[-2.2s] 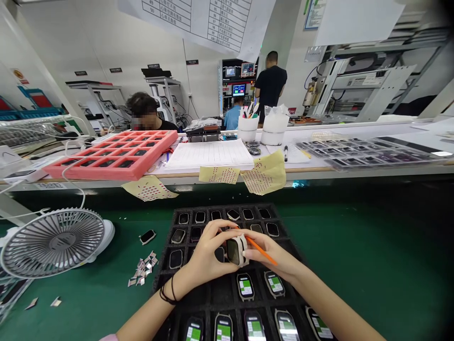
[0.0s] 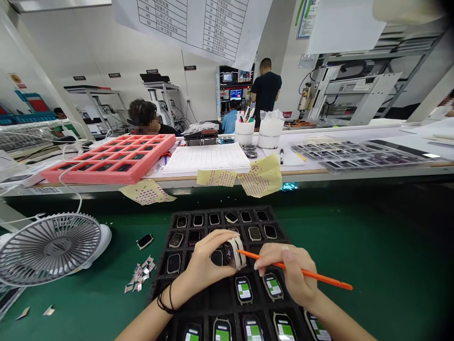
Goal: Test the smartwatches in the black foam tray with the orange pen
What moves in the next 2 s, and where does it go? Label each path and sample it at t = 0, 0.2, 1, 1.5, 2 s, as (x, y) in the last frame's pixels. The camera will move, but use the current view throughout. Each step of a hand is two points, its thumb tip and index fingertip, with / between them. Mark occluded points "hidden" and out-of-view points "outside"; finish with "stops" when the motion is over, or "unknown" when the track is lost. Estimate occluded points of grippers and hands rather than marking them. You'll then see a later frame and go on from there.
orange pen: (296, 269) (297, 271) (264, 242) (268, 239) (272, 244)
silver smartwatch: (231, 254) (232, 254) (235, 244) (229, 242) (236, 249)
silver smartwatch: (240, 251) (241, 251) (243, 244) (244, 239) (258, 246)
left hand: (237, 261)/(241, 239) (235, 260)/(241, 240) (242, 259)/(237, 229) (236, 251)/(231, 229) (239, 260)/(240, 242)
right hand: (283, 251)/(255, 269) (279, 251)/(253, 267) (240, 245)/(258, 245) (247, 236)/(263, 243) (255, 240)/(269, 246)

